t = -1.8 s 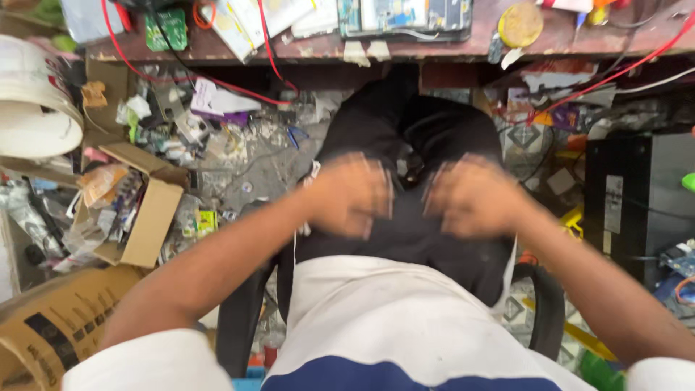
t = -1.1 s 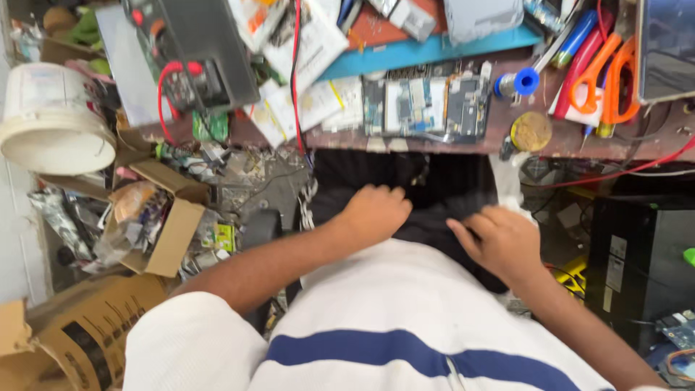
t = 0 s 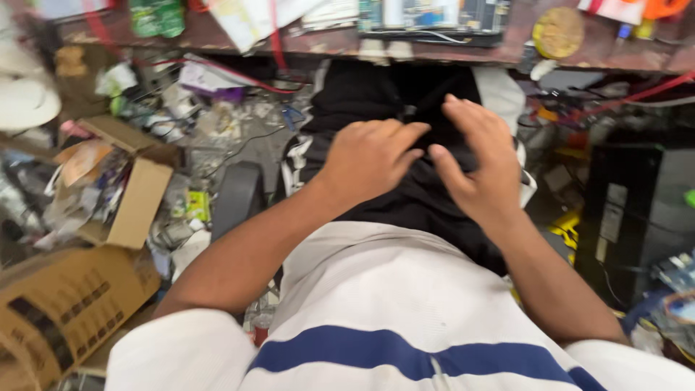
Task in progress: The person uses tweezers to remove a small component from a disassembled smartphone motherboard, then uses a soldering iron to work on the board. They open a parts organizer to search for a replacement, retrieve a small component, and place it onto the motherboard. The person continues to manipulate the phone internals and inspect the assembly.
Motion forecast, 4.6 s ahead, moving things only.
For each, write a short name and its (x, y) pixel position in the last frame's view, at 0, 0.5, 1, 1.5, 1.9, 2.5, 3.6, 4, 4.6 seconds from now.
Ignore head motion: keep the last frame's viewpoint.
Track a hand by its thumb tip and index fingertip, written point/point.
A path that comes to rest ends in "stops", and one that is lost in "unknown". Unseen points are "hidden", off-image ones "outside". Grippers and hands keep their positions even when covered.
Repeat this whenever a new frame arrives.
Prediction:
small black phone component: hidden hidden (473, 94) (431, 132) (427, 137) (417, 141) (424, 149) (420, 133) (390, 111)
orange-handled scissors: hidden hidden hidden hidden hidden hidden hidden (621, 22) (515, 88)
left hand: (419, 155)/(424, 128) (415, 151)/(421, 122) (423, 149)/(424, 123) (422, 138)/(416, 138) (416, 138)/(412, 140) (409, 141)/(404, 145) (415, 150)/(409, 150) (410, 135)/(411, 137) (382, 112)/(389, 95)
right hand: (435, 152)/(450, 109) (485, 99)/(498, 91) (493, 99)/(497, 105) (447, 134)/(446, 144) (442, 140)/(442, 144) (440, 139)/(429, 132) unknown

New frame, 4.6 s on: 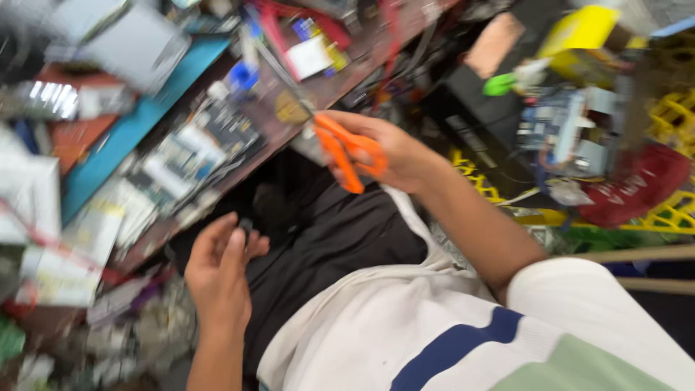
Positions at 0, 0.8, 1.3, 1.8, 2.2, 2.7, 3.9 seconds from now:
small black phone component: (245, 226) (240, 228) (261, 234) (270, 235) (270, 236) (265, 234) (197, 242)
orange-handled scissors: (324, 125) (363, 250) (361, 252) (354, 260) (355, 261) (355, 257) (346, 266)
left hand: (239, 233)/(235, 217) (237, 240)/(227, 221) (258, 244)/(237, 225) (269, 249)/(242, 228) (270, 251)/(243, 225) (264, 246)/(239, 223) (175, 245)/(227, 216)
right hand: (356, 153)/(317, 119) (412, 272)/(359, 243) (405, 279)/(353, 249) (398, 286)/(346, 253) (397, 286)/(347, 254) (395, 282)/(347, 250) (387, 272)/(344, 261)

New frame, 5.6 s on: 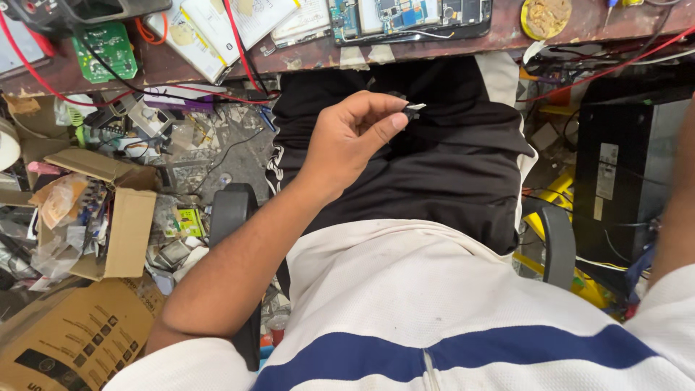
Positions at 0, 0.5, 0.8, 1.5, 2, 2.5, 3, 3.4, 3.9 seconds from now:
small black phone component: (413, 111) (484, 91) hidden hidden hidden hidden hidden hidden hidden
blue smartphone motherboard: (402, 12) (402, 12) (402, 12) (402, 12) (402, 12) (397, 53) (384, 109) stops
left hand: (402, 122)/(405, 110) (409, 142)/(418, 123) (387, 135)/(398, 98) (387, 132)/(379, 105) (393, 37)/outside (403, 86)/(397, 24) (382, 130)/(399, 75) (384, 125)/(393, 68) (390, 125)/(400, 74)

